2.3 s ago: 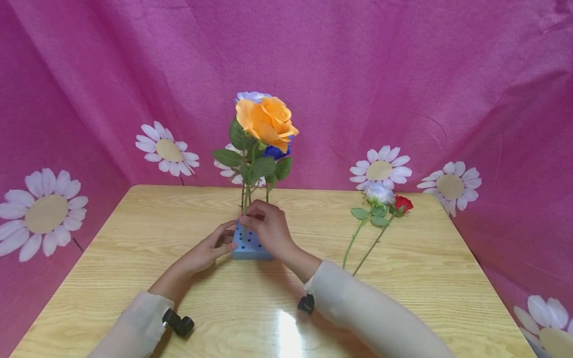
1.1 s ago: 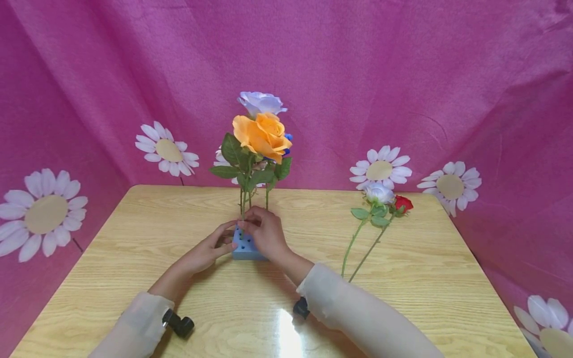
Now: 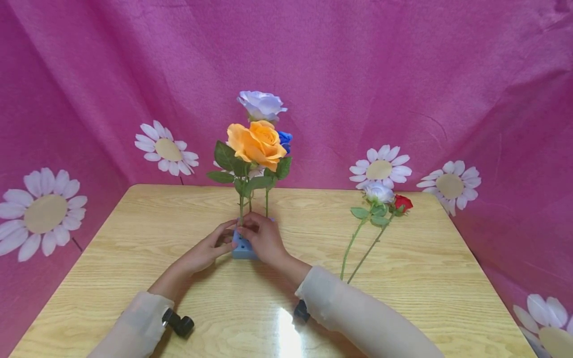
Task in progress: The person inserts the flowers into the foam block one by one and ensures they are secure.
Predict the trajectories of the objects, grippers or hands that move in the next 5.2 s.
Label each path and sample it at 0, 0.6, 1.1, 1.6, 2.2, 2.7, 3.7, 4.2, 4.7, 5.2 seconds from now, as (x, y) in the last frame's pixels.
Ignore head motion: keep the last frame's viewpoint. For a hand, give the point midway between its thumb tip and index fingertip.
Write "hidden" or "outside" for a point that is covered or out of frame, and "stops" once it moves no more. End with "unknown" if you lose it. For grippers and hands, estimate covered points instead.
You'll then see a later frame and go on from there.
right hand: (243, 226) (244, 224) (252, 225) (262, 226) (275, 229) (287, 229) (327, 229) (346, 230) (354, 236) (350, 243)

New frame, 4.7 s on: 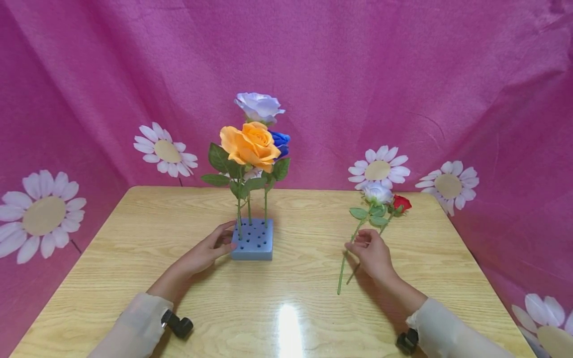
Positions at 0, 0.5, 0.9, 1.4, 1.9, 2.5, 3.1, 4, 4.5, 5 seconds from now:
pale lavender rose: (372, 206) (373, 206) (371, 205) (371, 203) (371, 200) (369, 200) (368, 202) (363, 192) (355, 177) (342, 160)
right hand: (353, 236) (349, 243) (350, 244) (354, 240) (352, 240) (343, 229) (338, 232) (329, 234) (323, 231) (313, 226)

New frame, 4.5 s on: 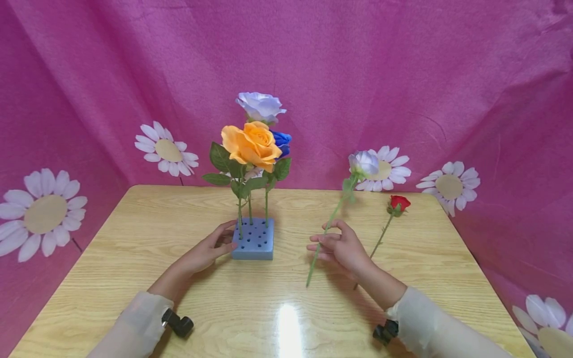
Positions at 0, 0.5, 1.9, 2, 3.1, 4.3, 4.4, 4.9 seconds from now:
pale lavender rose: (356, 177) (343, 160) (319, 133) (314, 128) (285, 126) (280, 138) stops
right hand: (324, 231) (314, 226) (287, 214) (283, 213) (261, 211) (254, 219) stops

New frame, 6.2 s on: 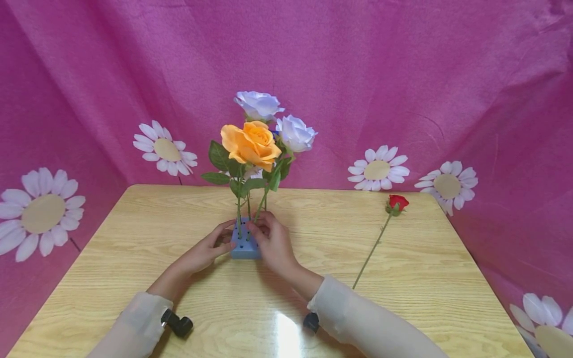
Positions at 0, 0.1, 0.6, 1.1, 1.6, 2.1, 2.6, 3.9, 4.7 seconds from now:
right hand: (255, 219) (257, 220) (273, 221) (293, 223) (312, 225) (331, 230) (351, 236) (369, 250) (374, 248)

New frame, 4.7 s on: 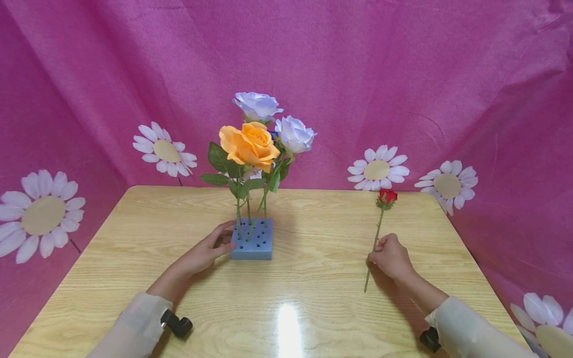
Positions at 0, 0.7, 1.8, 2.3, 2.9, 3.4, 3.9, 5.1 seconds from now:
red rose: (381, 217) (379, 215) (368, 209) (364, 208) (360, 200) (354, 194) (347, 190) (336, 182)
right hand: (374, 248) (370, 245) (357, 241) (352, 242) (345, 241) (338, 241) (330, 240) (311, 237)

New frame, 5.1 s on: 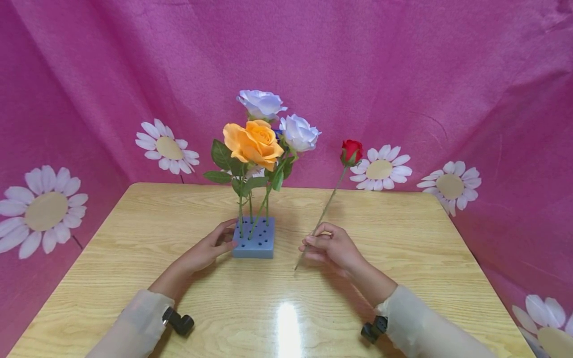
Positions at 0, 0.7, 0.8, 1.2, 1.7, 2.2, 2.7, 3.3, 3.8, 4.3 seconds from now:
red rose: (339, 181) (333, 180) (332, 178) (323, 171) (311, 164) (301, 162) (293, 163) (286, 167) (283, 174) (280, 178)
right hand: (313, 236) (303, 233) (301, 232) (293, 227) (285, 223) (280, 217) (277, 215) (273, 216) (272, 220) (270, 225)

